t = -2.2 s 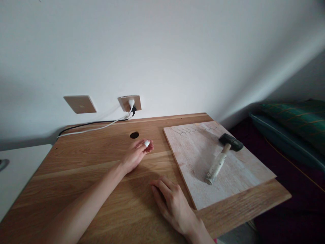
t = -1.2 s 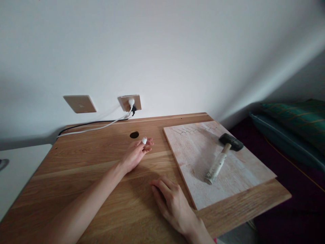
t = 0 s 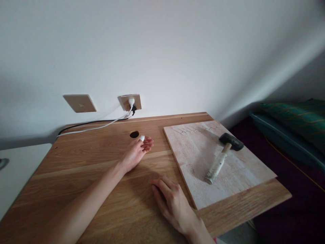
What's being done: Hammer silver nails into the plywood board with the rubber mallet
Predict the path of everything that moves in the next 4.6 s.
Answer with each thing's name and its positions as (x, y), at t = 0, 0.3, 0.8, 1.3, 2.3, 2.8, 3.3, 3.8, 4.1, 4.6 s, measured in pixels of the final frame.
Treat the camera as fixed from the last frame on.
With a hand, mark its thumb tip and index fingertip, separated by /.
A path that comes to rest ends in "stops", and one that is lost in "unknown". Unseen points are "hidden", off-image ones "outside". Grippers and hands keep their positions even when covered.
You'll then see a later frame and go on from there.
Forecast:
left hand: (147, 135)/(148, 139) (145, 134)/(148, 140) (147, 137)/(148, 140) (148, 141)/(148, 141) (143, 142)/(138, 144) (141, 139)/(140, 139) stops

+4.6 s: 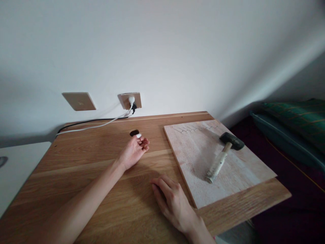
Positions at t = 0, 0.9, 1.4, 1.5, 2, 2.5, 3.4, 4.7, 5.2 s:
left hand: (141, 136)/(140, 140) (150, 139)/(147, 141) (153, 141)/(149, 142) (155, 144)/(151, 144) (162, 169)/(157, 165) (162, 168)/(158, 165) (161, 166)/(158, 163) (160, 160)/(158, 160) (154, 153)/(156, 154)

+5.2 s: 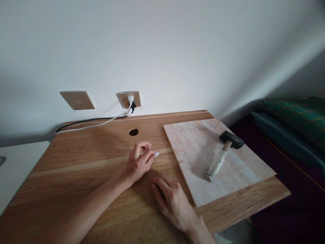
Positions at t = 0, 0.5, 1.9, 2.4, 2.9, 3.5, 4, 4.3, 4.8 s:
plywood board: (211, 155) (211, 155) (211, 155) (210, 155) (199, 162) (154, 175) (134, 179) stops
rubber mallet: (222, 155) (222, 155) (222, 155) (222, 155) (210, 162) (164, 175) (146, 177) (146, 177) (154, 185)
silver nail: hidden hidden hidden hidden (165, 134) (124, 141) (108, 144) hidden hidden
silver nail: hidden hidden hidden hidden hidden (167, 131) (155, 133) stops
silver nail: hidden hidden hidden hidden (171, 132) (130, 140) (116, 143) stops
silver nail: hidden hidden hidden hidden hidden (162, 133) (148, 134) stops
silver nail: hidden hidden hidden hidden hidden (137, 138) (122, 141) stops
left hand: (154, 152)/(155, 153) (150, 146)/(150, 148) (165, 129)/(164, 123) (166, 127)/(166, 125) (153, 129)/(153, 128) (114, 133)/(114, 134) (104, 135)/(105, 136) (109, 140)/(110, 144) (108, 146)/(110, 148)
right hand: (153, 186)/(147, 188) (153, 186)/(147, 187) (262, 169)/(268, 167) (267, 170)/(267, 165) (263, 177)/(263, 178) (223, 186)/(225, 182) (178, 183)/(168, 177) (139, 192)/(136, 177) (152, 206)/(146, 192)

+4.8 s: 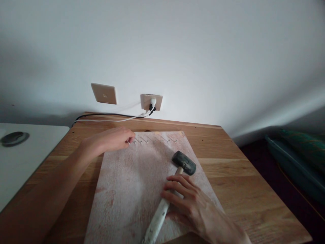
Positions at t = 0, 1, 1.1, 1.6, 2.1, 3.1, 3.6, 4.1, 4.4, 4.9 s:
rubber mallet: (170, 194) (192, 190) stops
silver nail: hidden hidden hidden (127, 142) (128, 142) (132, 141) (148, 159) (154, 167) (156, 170) (157, 171)
silver nail: (173, 140) (173, 140) (173, 140) (173, 139) (174, 140) (175, 140) (170, 144) (155, 157) (156, 160) (156, 164)
left hand: (125, 143)/(127, 146) (123, 142)/(126, 146) (122, 142)/(126, 146) (123, 143)/(126, 145) (123, 143)/(125, 145) (127, 143)/(128, 144) (139, 161)/(142, 163) (145, 172)/(147, 177) (146, 175)/(148, 179) (130, 144)/(134, 147)
right hand: (165, 216)/(160, 199) (181, 136)/(175, 133) (178, 134)/(175, 134) (175, 137)/(177, 139) (176, 137)/(178, 139) (178, 139)/(178, 139) (172, 143)/(170, 145) (157, 158)/(155, 164) (158, 158)/(154, 163) (160, 149)/(159, 153)

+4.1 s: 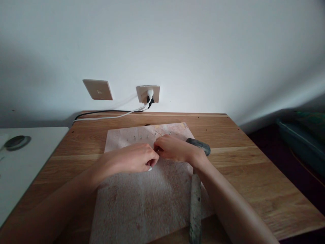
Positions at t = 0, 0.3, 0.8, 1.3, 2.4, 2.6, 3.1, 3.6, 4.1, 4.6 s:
silver nail: (156, 151) (157, 153) (157, 158) (157, 158) hidden hidden hidden hidden hidden hidden
silver nail: hidden hidden hidden (134, 136) (137, 135) (141, 139) (150, 151) (154, 151) (157, 148) (156, 149)
silver nail: hidden hidden hidden (169, 132) (168, 132) (159, 144) (156, 155) (157, 155) (159, 158) (161, 161)
left hand: (146, 166)/(149, 171) (148, 169)/(150, 173) (129, 139)/(134, 142) (131, 137)/(133, 140) (134, 135)/(132, 137) (139, 141)/(137, 143) (147, 154)/(145, 159) (150, 155)/(148, 159) (153, 155)/(151, 157) (154, 155)/(152, 156)
right hand: (158, 152)/(156, 157) (159, 151)/(156, 157) (161, 143)/(161, 146) (171, 129)/(170, 131) (171, 132)/(167, 134) (163, 144)/(160, 147) (161, 153)/(157, 159) (161, 152)/(160, 159) (162, 146)/(157, 151) (162, 146)/(157, 150)

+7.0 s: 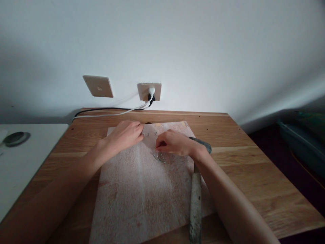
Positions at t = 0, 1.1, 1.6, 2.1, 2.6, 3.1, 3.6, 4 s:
silver nail: (142, 134) (147, 135) (153, 155) (156, 157) (156, 157) (156, 157) (153, 158) (153, 158)
silver nail: (157, 150) (159, 156) (159, 156) hidden hidden hidden hidden hidden
left hand: (141, 132)/(139, 134) (145, 137)/(141, 142) (148, 160)/(146, 165) (147, 159)/(147, 164) (147, 159)/(148, 163) (147, 159)/(148, 163) (143, 134)/(150, 132) (145, 134)/(149, 136)
right hand: (157, 149)/(157, 153) (159, 150)/(159, 151) (162, 145)/(161, 146) (162, 144)/(161, 145) (161, 145)/(161, 145) (162, 145)/(161, 145) (159, 132)/(157, 129) (156, 131)/(153, 134)

